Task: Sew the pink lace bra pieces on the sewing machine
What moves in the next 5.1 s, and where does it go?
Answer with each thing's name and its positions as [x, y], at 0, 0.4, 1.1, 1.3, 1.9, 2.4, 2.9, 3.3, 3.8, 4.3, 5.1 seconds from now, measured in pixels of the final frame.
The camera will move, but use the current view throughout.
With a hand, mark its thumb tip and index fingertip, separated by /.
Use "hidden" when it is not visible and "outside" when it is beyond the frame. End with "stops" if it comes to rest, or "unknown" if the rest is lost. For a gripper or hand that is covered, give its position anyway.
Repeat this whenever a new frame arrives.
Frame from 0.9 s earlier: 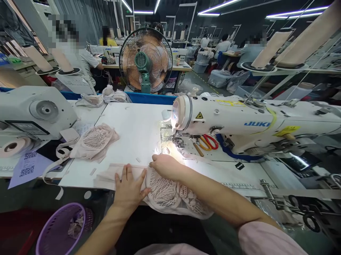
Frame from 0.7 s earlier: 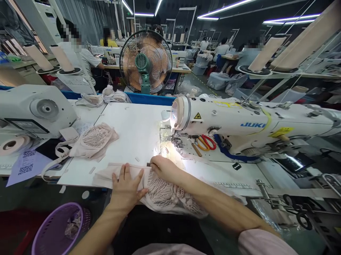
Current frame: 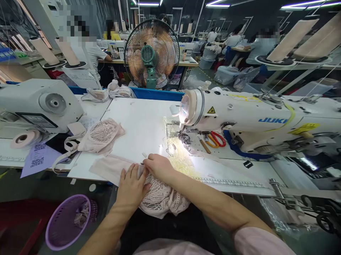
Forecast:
pink lace bra piece: [152, 191] [154, 190] [152, 190] [153, 190] [152, 185] [152, 186] [154, 187] [153, 187] [155, 184] [150, 181] [149, 179]
small dark metal blade tool: [142, 164] [145, 164] [149, 165] [154, 166] [164, 170] [150, 162] [150, 162] [149, 161] [172, 171] [171, 175] [170, 180]
left hand: [145, 181]/[146, 168] [146, 181]/[147, 168] [145, 181]/[146, 168] [145, 181]/[147, 168] [137, 170]/[145, 164] [151, 180]/[151, 167] [151, 184]/[154, 169] [151, 184]/[153, 169] [149, 181]/[152, 166] [147, 169]/[149, 160] [152, 187]/[157, 170]
right hand: [146, 165]/[146, 167] [156, 167]/[153, 169] [155, 168]/[153, 171] [160, 168]/[158, 171] [166, 172]/[164, 176] [154, 164]/[152, 164] [164, 171]/[162, 172] [156, 167]/[154, 167] [175, 172]/[176, 179] [167, 191]/[161, 191] [174, 182]/[169, 182]

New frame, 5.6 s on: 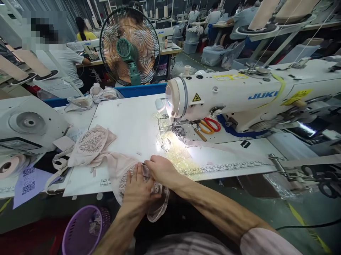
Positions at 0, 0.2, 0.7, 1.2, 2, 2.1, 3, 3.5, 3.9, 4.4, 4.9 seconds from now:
small dark metal blade tool: hidden hidden hidden hidden hidden hidden [163, 165] [166, 182] [166, 168] hidden hidden
left hand: [155, 193]/[152, 174] [154, 193]/[152, 174] [153, 193]/[152, 173] [152, 193]/[152, 173] [152, 194]/[152, 174] [153, 194]/[153, 171] [153, 191]/[156, 170] [153, 188]/[155, 174] [167, 194]/[162, 174] [161, 199]/[163, 180] [164, 200]/[165, 178]
right hand: [150, 168]/[148, 168] [150, 168]/[148, 169] [155, 169]/[151, 169] [155, 171]/[154, 171] [156, 171]/[154, 172] [161, 171]/[159, 173] [170, 170]/[168, 172] [171, 184]/[172, 190] [170, 171]/[169, 175] [164, 175]/[162, 175] [172, 176]/[170, 179]

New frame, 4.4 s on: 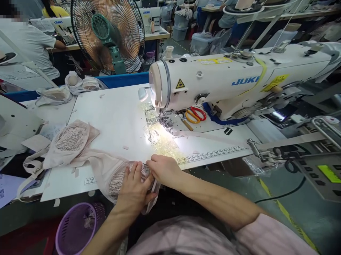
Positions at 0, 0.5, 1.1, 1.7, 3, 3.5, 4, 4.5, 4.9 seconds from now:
left hand: [150, 191]/[151, 173] [153, 192]/[153, 171] [154, 192]/[153, 171] [151, 190]/[154, 170] [150, 191]/[154, 170] [151, 189]/[153, 171] [143, 186]/[146, 171] [140, 185]/[146, 174] [148, 194]/[154, 179]
right hand: [152, 168]/[150, 168] [159, 169]/[157, 171] [159, 170]/[158, 172] [162, 171]/[161, 174] [189, 126]/[185, 126] [165, 149]/[164, 149] [150, 165]/[148, 165] [151, 155]/[149, 153] [142, 163]/[143, 159]

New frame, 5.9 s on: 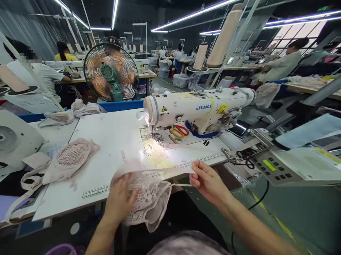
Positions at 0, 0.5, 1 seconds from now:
left hand: [134, 186]/[130, 171] [135, 175]/[134, 162] [146, 163]/[149, 151]
right hand: [193, 164]/[195, 168] [195, 194]/[185, 186] [159, 210]/[158, 212]

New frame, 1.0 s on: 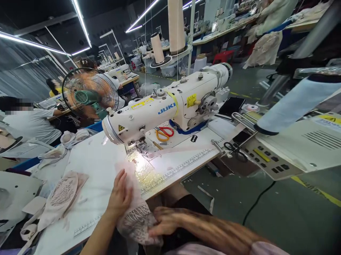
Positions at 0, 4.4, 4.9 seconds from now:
pink lace bra piece: [136, 218] [150, 189] [150, 189]
left hand: [128, 186]/[128, 173] [142, 167]/[142, 156] [142, 166]/[141, 155]

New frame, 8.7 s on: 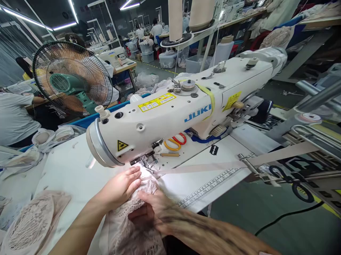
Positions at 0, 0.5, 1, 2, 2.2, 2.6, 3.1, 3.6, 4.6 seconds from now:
pink lace bra piece: [132, 211] [129, 211] [127, 214] [125, 213] [129, 216] [129, 216] [133, 228] [137, 230] [135, 223]
left hand: [139, 180]/[143, 174] [141, 182]/[143, 171] [142, 183]/[142, 169] [136, 174]/[137, 166] [128, 186]/[135, 172] [114, 190]/[123, 187] [129, 198]/[133, 202] [146, 194]/[151, 191] [145, 199]/[151, 190]

